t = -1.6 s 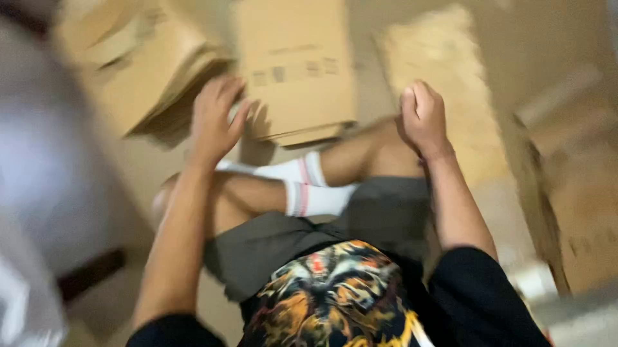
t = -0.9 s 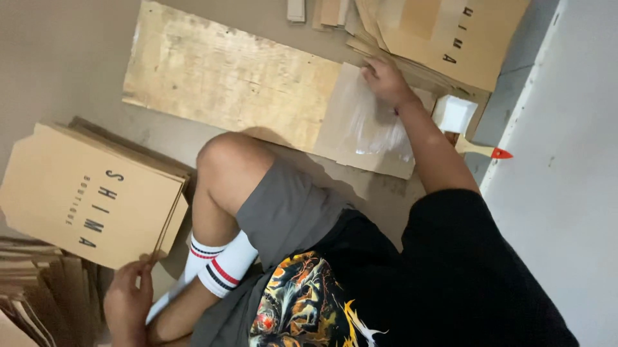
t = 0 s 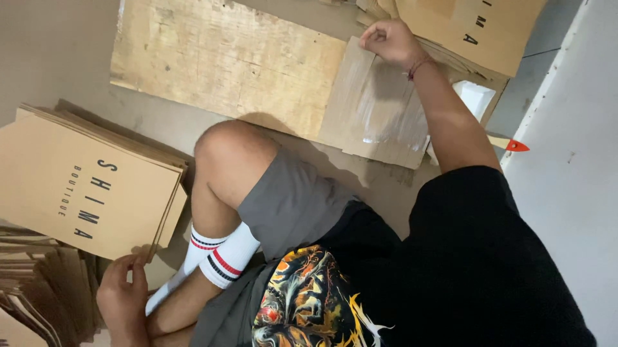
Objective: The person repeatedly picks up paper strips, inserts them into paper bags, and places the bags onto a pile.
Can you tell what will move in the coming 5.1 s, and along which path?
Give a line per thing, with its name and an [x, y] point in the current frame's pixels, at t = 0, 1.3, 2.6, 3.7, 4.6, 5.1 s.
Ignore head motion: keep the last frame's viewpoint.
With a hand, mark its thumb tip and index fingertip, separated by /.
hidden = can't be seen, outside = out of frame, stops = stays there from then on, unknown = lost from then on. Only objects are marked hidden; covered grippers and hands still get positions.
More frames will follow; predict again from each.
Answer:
glue-coated sheet of paper strips: [379, 108] hidden [388, 107] [187, 43] [163, 32] [163, 32]
brown SHIMA paper bag: [87, 188] [87, 188] [87, 188] [87, 188] [87, 188] [80, 177]
left hand: [135, 259]/[136, 259] [112, 269]/[111, 265] [127, 254]/[124, 250] [122, 257]/[121, 254] [156, 241]/[118, 228] [153, 238]/[134, 229]

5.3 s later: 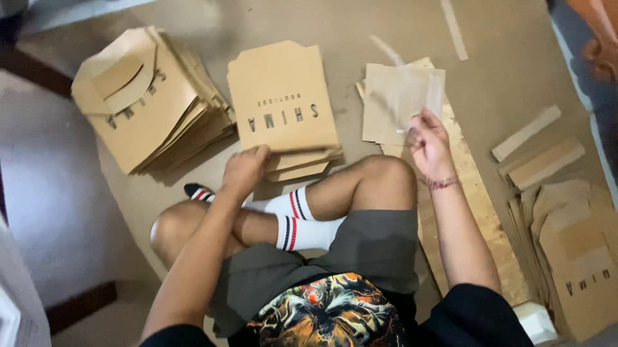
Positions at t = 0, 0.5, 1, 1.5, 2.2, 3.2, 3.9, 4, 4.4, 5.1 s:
brown SHIMA paper bag: [282, 98] [286, 99] [285, 104] [288, 107] [289, 97] [281, 107] [293, 108] [293, 108] [282, 93] [286, 104]
glued paper strip: [396, 72] [309, 157] hidden hidden hidden hidden hidden hidden hidden hidden
glued paper strip: hidden hidden hidden hidden hidden [439, 99] [443, 104] [450, 107] [327, 154] hidden
left hand: [268, 162]/[263, 159] [276, 155]/[279, 152] [290, 182]/[292, 175] [276, 179]/[269, 157] [263, 151]/[255, 152] [258, 155]/[244, 144] [285, 174]/[276, 150] [276, 172]/[271, 154] [264, 152]/[268, 147] [273, 167]/[272, 167]
right hand: [418, 122]/[424, 112] [322, 171]/[325, 156] [307, 159]/[315, 150] [307, 164]/[320, 155] [341, 132]/[330, 128] [414, 133]/[419, 129] [440, 140]/[438, 133] [445, 137]/[447, 128] [376, 153]/[364, 143] [313, 159]/[317, 142]

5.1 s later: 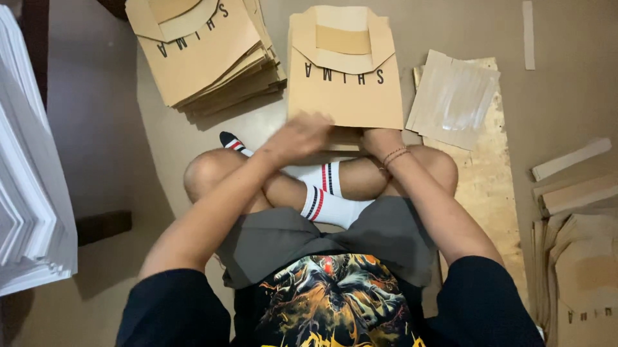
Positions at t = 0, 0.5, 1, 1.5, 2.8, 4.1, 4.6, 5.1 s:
brown SHIMA paper bag: [344, 69] [338, 70] [354, 58] [348, 68] [191, 40] stops
brown SHIMA paper bag: hidden hidden hidden hidden [351, 74] [348, 58] [348, 66] [343, 71]
left hand: [317, 131]/[317, 131] [310, 149]/[308, 143] [329, 128]/[321, 116] [318, 113]/[300, 80] [313, 122]/[309, 100] [317, 117]/[316, 114] [324, 127]/[327, 121] [314, 142]/[316, 139]
right hand: [357, 133]/[364, 117] [342, 134]/[354, 121] [349, 127]/[341, 123] [397, 115]/[396, 101] [470, 153]/[482, 148] [433, 144]/[434, 122] [353, 135]/[365, 133] [368, 129]/[373, 130]

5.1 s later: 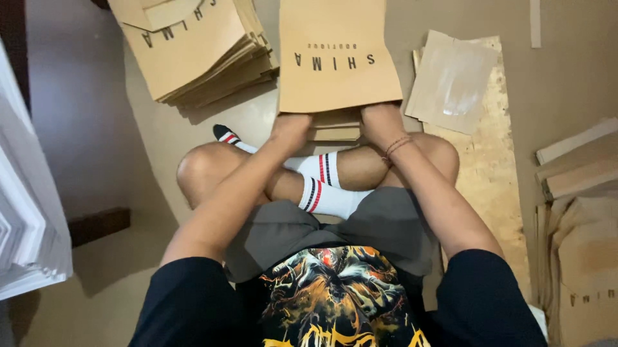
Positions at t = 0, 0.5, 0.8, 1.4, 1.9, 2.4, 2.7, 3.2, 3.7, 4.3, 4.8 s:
brown SHIMA paper bag: [336, 56] [336, 55] [344, 42] [339, 54] [327, 56] [338, 58] [343, 59] [343, 42] [340, 53] [333, 53] [336, 50]
glued paper strip: hidden hidden hidden hidden hidden [480, 89] [487, 90] [382, 104] hidden hidden hidden
left hand: [308, 132]/[310, 128] [311, 125]/[303, 125] [310, 103]/[315, 101] [323, 115]/[325, 96] [303, 100]/[285, 81] [302, 107]/[287, 78] [313, 130]/[311, 99] [307, 97]/[313, 94] [317, 107]/[322, 104] [306, 126]/[305, 126] [311, 121]/[306, 101]
right hand: [363, 117]/[368, 117] [351, 123]/[368, 119] [350, 107]/[351, 100] [371, 103]/[370, 106] [393, 117]/[386, 114] [460, 129]/[470, 123] [466, 122]/[470, 114] [428, 131]/[422, 107] [347, 126]/[355, 118] [353, 116]/[363, 112] [346, 125]/[349, 108]

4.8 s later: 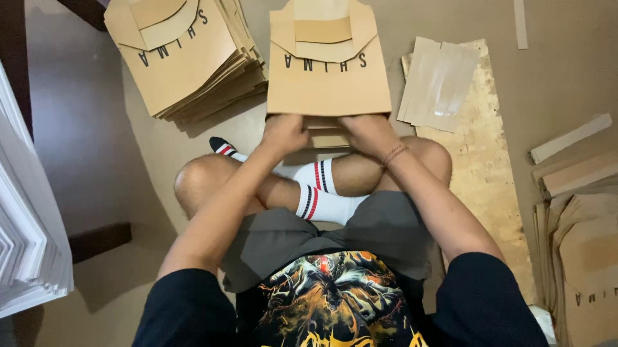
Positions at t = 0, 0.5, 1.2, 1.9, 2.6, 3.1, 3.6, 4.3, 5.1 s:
brown SHIMA paper bag: [326, 60] [333, 51] [180, 27] [167, 42] stops
stack of brown paper bags: hidden hidden [320, 80] [320, 58] [318, 22] [322, 78] [318, 83] [330, 134] [330, 134]
brown SHIMA paper bag: hidden hidden hidden hidden hidden [327, 74] [318, 77] [338, 79] [338, 79]
left hand: [305, 130]/[300, 111] [291, 99]/[284, 86] [134, 78]/[123, 50] [316, 132]/[307, 126] [329, 55]/[292, 34] [263, 71]/[250, 40] [285, 103]/[266, 116] [310, 120]/[290, 89] [317, 149]/[311, 124]
right hand: [340, 133]/[342, 115] [390, 91]/[386, 86] [354, 141]/[343, 108] [349, 102]/[337, 98] [372, 19]/outside [375, 89]/[378, 73] [345, 105]/[354, 108] [447, 123]/[462, 122] [452, 127]/[458, 113]

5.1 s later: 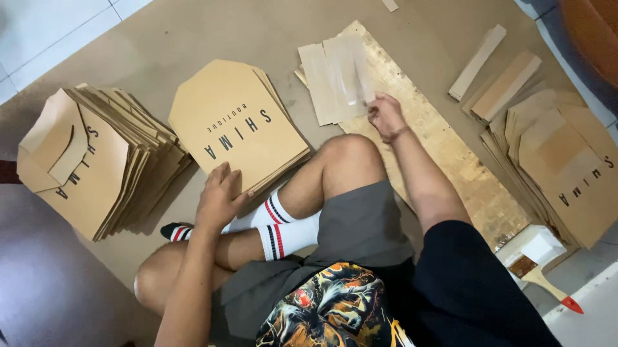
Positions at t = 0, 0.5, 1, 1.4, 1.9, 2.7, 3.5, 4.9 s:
brown SHIMA paper bag: [237, 126] [237, 126] [214, 115] [224, 114] [223, 118] [215, 102] [246, 91] [237, 128]
glued paper strip: [362, 75] [337, 56] [273, 154] hidden hidden hidden hidden hidden
left hand: [252, 192]/[238, 172] [239, 190]/[230, 172] [212, 176]/[214, 168] [215, 181]/[215, 174] [245, 187]/[234, 193] [206, 172]/[211, 167] [207, 169]/[173, 155] [239, 196]/[232, 180]
right hand: [369, 107]/[368, 92] [369, 105]/[363, 88] [305, 159]/[291, 140] [278, 157]/[284, 150] [265, 158]/[267, 149] [247, 150]/[246, 143] [270, 117]/[271, 123] [382, 96]/[384, 90]

